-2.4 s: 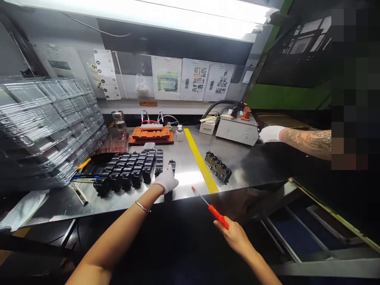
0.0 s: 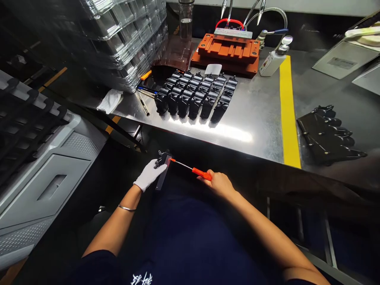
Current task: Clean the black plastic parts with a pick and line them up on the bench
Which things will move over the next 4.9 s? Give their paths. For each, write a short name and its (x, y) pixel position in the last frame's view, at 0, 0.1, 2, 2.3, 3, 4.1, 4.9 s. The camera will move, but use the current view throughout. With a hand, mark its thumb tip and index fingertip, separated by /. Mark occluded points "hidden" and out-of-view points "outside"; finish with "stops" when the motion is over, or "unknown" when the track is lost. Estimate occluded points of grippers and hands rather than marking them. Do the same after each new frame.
red-handled pick tool: (198, 172) (199, 172) (227, 191) (245, 197) (227, 197) (201, 178) (192, 185)
black plastic part: (162, 169) (162, 169) (253, 122) (262, 117) stops
black plastic part: (224, 100) (224, 100) (224, 100) (208, 123) (171, 174) (157, 171) (164, 168)
left hand: (167, 166)/(163, 163) (165, 167)/(161, 162) (275, 118)/(271, 102) (267, 94)/(260, 87) (179, 167)/(179, 161) (156, 172)/(158, 163) (168, 160)/(164, 158)
right hand: (198, 177)/(208, 180) (198, 177)/(208, 180) (223, 196)/(224, 194) (244, 204)/(239, 205) (226, 200)/(227, 204) (200, 183)/(208, 186) (193, 190)/(202, 190)

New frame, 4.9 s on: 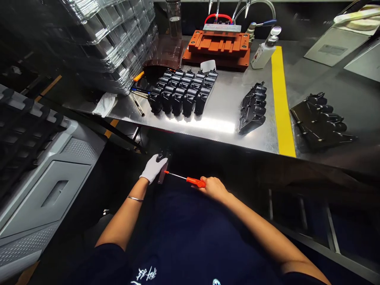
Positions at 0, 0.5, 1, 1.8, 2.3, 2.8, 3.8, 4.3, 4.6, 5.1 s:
red-handled pick tool: (192, 181) (198, 173) (214, 177) (201, 184) (204, 180) (197, 191) (192, 187) (192, 182) (196, 175) (205, 181)
black plastic part: (163, 167) (165, 170) (183, 166) (238, 110) stops
black plastic part: (205, 93) (205, 93) (205, 93) (205, 93) (204, 114) (152, 178) (155, 166) (163, 167) (162, 171) (183, 142)
left hand: (166, 159)/(163, 157) (169, 165)/(167, 160) (194, 154)/(190, 147) (252, 101)/(243, 95) (215, 115)/(211, 100) (155, 167)/(158, 171) (158, 155)/(154, 157) (167, 161)/(162, 155) (166, 168)/(164, 160) unknown
right hand: (193, 186)/(202, 186) (198, 178)/(206, 180) (213, 180)/(213, 183) (209, 189)/(206, 184) (211, 187)/(207, 183) (207, 193)/(206, 193) (202, 191)/(200, 192) (201, 187)/(200, 186) (201, 180)/(203, 180) (208, 183)/(208, 183)

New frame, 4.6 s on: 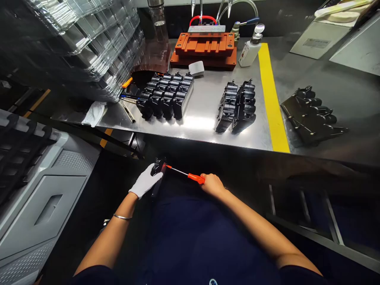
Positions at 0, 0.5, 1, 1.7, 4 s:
red-handled pick tool: (193, 177) (203, 183) (216, 194) (206, 194) (207, 195)
black plastic part: (158, 177) (177, 145) (202, 104) stops
right hand: (198, 182)/(201, 183) (206, 185)/(206, 185) (215, 192)/(215, 191) (205, 190)/(203, 189) (190, 185)/(191, 190)

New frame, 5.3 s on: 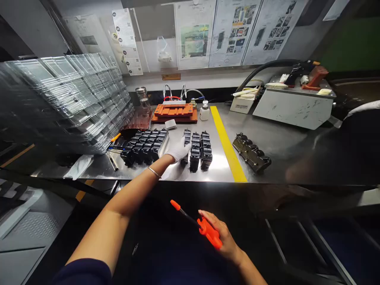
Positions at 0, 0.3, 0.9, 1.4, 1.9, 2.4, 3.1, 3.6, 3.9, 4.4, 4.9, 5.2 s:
red-handled pick tool: (205, 228) (196, 228) (178, 238) (167, 228) (162, 239) (167, 220) (175, 227) (184, 234) (182, 234) (187, 217) (169, 233) (168, 224)
black plastic part: (159, 146) (161, 148) (125, 240) (119, 242) (132, 223) (134, 227) (137, 211) (140, 197) (158, 172) (179, 143) stops
black plastic part: (150, 147) (150, 147) (150, 147) (150, 147) (150, 147) (150, 147) (150, 147) (150, 147) (150, 147) (155, 158) (119, 248) (121, 235)
left hand: (189, 142)/(187, 142) (170, 142)/(166, 139) (128, 224)/(130, 229) (123, 223)/(124, 231) (134, 216)/(130, 216) (136, 219)/(133, 217) unknown
right hand: (205, 232)/(200, 212) (203, 230)/(191, 217) (181, 246)/(195, 243) (169, 233)/(182, 233) (165, 245)/(178, 240) (169, 227)/(181, 227) (178, 233)/(189, 237) (189, 245)/(188, 240) (184, 246)/(182, 233) (189, 225)/(192, 227) (171, 246)/(182, 242) (167, 234)/(178, 235)

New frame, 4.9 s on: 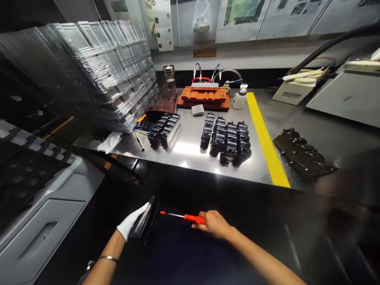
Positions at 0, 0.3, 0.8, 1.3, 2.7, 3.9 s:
red-handled pick tool: (190, 218) (189, 210) (192, 214) (184, 225) (203, 216) (189, 208)
black plastic part: (144, 219) (146, 209) (147, 201) (156, 201) (199, 131) (199, 131)
black plastic part: (170, 131) (170, 131) (170, 131) (170, 131) (170, 131) (144, 210)
left hand: (150, 201)/(155, 212) (148, 197)/(151, 196) (149, 198)/(147, 195) (160, 191)/(156, 193) (200, 121)/(197, 119) (148, 197)/(149, 202)
right hand: (192, 231)/(202, 229) (188, 219)/(198, 221) (191, 220)/(201, 224) (184, 233)/(195, 231) (204, 221)/(208, 220) (188, 217)/(197, 220)

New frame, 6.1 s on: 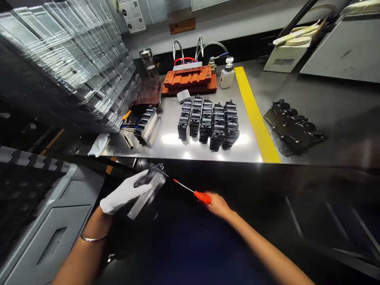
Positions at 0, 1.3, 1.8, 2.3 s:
red-handled pick tool: (199, 196) (184, 204) (191, 200) (185, 213)
black plastic part: (147, 192) (174, 121) stops
black plastic part: (146, 125) hidden (139, 202) (149, 196)
right hand: (200, 199)/(202, 201) (185, 216)/(196, 211) (189, 206)/(199, 208) (185, 220)/(196, 217)

